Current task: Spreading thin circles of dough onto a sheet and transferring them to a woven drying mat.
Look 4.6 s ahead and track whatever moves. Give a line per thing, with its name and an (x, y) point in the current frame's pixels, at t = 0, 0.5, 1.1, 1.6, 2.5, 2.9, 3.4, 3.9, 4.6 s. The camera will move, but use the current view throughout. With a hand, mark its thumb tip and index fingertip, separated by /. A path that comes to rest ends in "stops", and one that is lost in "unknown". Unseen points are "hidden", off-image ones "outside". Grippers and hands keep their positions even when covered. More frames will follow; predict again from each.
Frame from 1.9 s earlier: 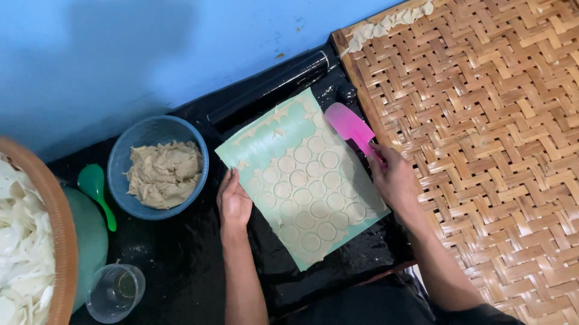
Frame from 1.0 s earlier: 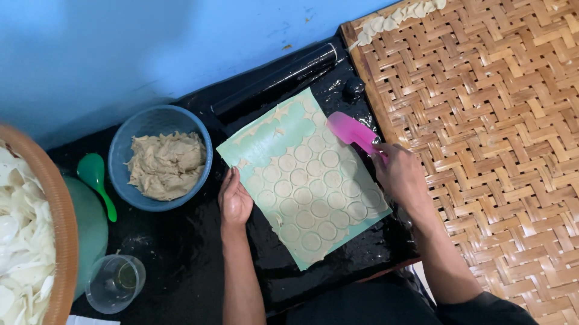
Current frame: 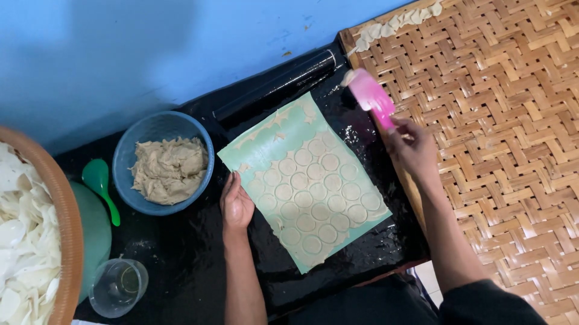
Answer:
pink spatula: (374, 97) (386, 66) (384, 84) (352, 152) (355, 160) (351, 156) (356, 152) (350, 152) (355, 140)
thin dough circle: (348, 78) (362, 45) (361, 52) stops
right hand: (389, 131)/(390, 122) (396, 89)/(399, 83) (401, 114)/(405, 106) (375, 176)/(377, 165) (376, 182)/(377, 170) (388, 179)/(382, 165) (393, 156)/(390, 148) (380, 154)/(375, 148) (382, 159)/(381, 148)

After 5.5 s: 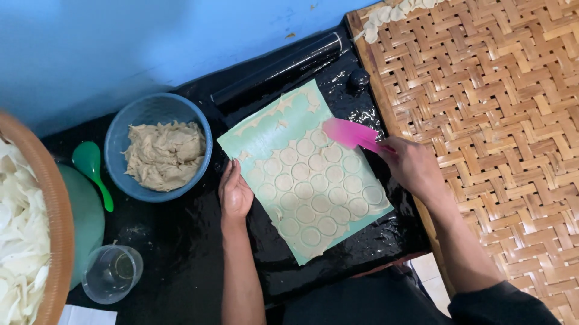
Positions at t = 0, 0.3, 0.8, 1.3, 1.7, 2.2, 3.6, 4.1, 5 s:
pink spatula: (354, 135) (348, 137) (354, 135) (405, 41) (409, 39) (417, 40) (340, 129) (348, 133) (337, 132)
thin dough circle: (319, 138) (319, 138) (321, 130) (382, 22) stops
thin dough circle: (305, 147) (305, 147) (305, 147) (305, 147) (305, 147) (305, 147) (305, 147) (305, 147) (300, 130)
left hand: (235, 163)/(240, 152) (232, 162)/(238, 149) (234, 161)/(239, 151) (234, 161)/(239, 150) (233, 160)/(238, 149) (230, 158)/(237, 145) (236, 130)/(246, 120) stops
right hand: (381, 153)/(383, 145) (376, 154)/(378, 145) (382, 155)/(378, 154) (419, 69)/(420, 67) (420, 63)/(425, 61) (424, 76)/(430, 64) (366, 152)/(365, 141) (370, 156)/(375, 145) (365, 153)/(362, 149)

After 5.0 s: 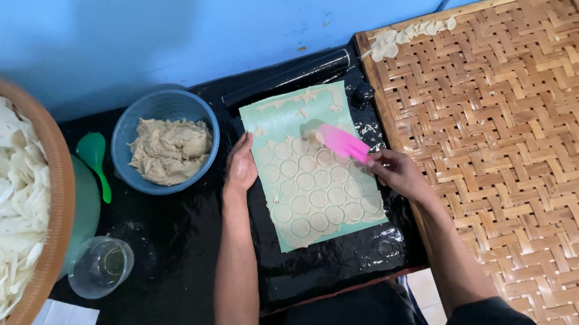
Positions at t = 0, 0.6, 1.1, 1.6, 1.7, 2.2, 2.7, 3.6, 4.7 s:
pink spatula: (345, 144) (430, 67) (422, 63) (378, 115) (360, 141) (336, 149) (337, 151) (340, 147) (333, 144)
thin dough circle: (314, 136) (408, 47) (397, 47) stops
right hand: (370, 165)/(368, 162) (436, 93)/(442, 88) (427, 84)/(434, 81) (396, 140)/(401, 132) (382, 163)/(387, 154) (358, 170)/(361, 161) (358, 169)/(360, 164) (359, 169)/(360, 163) (355, 165)/(358, 158)

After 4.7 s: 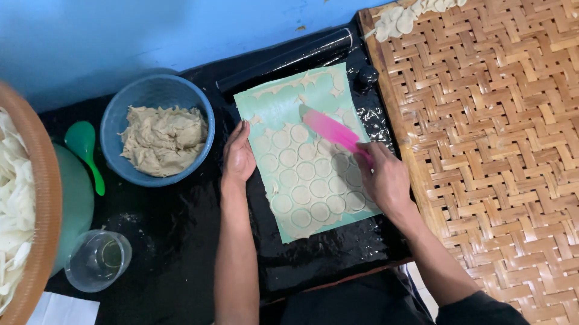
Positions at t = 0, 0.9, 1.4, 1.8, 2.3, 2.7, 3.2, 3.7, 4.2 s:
pink spatula: (336, 134) (334, 140) (330, 141) (416, 74) (439, 43) (448, 43) (326, 142) (313, 139) (331, 131)
thin dough circle: (299, 134) (299, 134) (303, 129) (395, 53) (418, 24) stops
right hand: (358, 156)/(362, 148) (353, 163)/(359, 154) (356, 165)/(354, 161) (425, 103)/(430, 100) (442, 65)/(448, 66) (448, 76)/(461, 67) (349, 166)/(353, 157) (336, 160)/(338, 151) (353, 156)/(360, 151)

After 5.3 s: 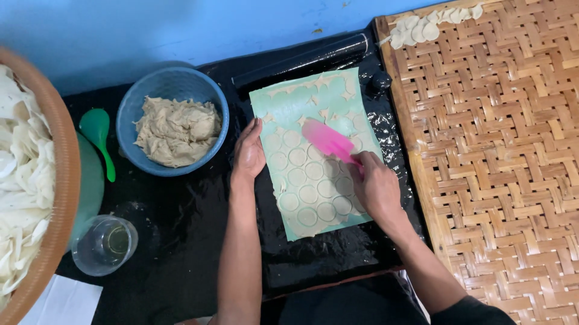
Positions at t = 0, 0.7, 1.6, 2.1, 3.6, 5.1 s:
pink spatula: (330, 142) (320, 148) (453, 41) (470, 40) (304, 154) (290, 161)
thin dough circle: (292, 139) (290, 142) (436, 22) stops
right hand: (348, 166)/(355, 161) (345, 170)/(346, 166) (455, 67)/(461, 71) (466, 75)/(482, 65) (329, 177)/(333, 169) (317, 177)/(318, 172)

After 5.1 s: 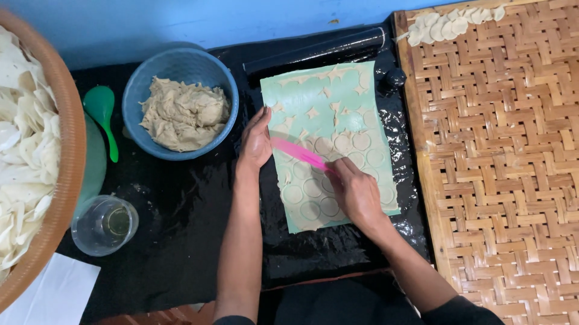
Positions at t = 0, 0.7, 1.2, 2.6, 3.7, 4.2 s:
pink spatula: (301, 154) (316, 135) (317, 141) (482, 55) (445, 116) (422, 125)
green plastic sheet: (330, 146) (330, 146) (330, 146) (330, 146) (336, 154) (328, 119)
thin dough circle: (281, 133) (281, 133) (281, 133) (468, 29) (467, 22) (467, 22)
left hand: (268, 110)/(278, 103) (266, 110)/(279, 102) (267, 111)/(277, 103) (264, 115)/(269, 110) (285, 139)/(291, 115) (281, 127)/(286, 117)
right hand: (328, 173)/(329, 168) (339, 159)/(343, 154) (338, 167)/(344, 162) (482, 84)/(489, 87) (448, 149)/(455, 148) (428, 160)/(432, 158)

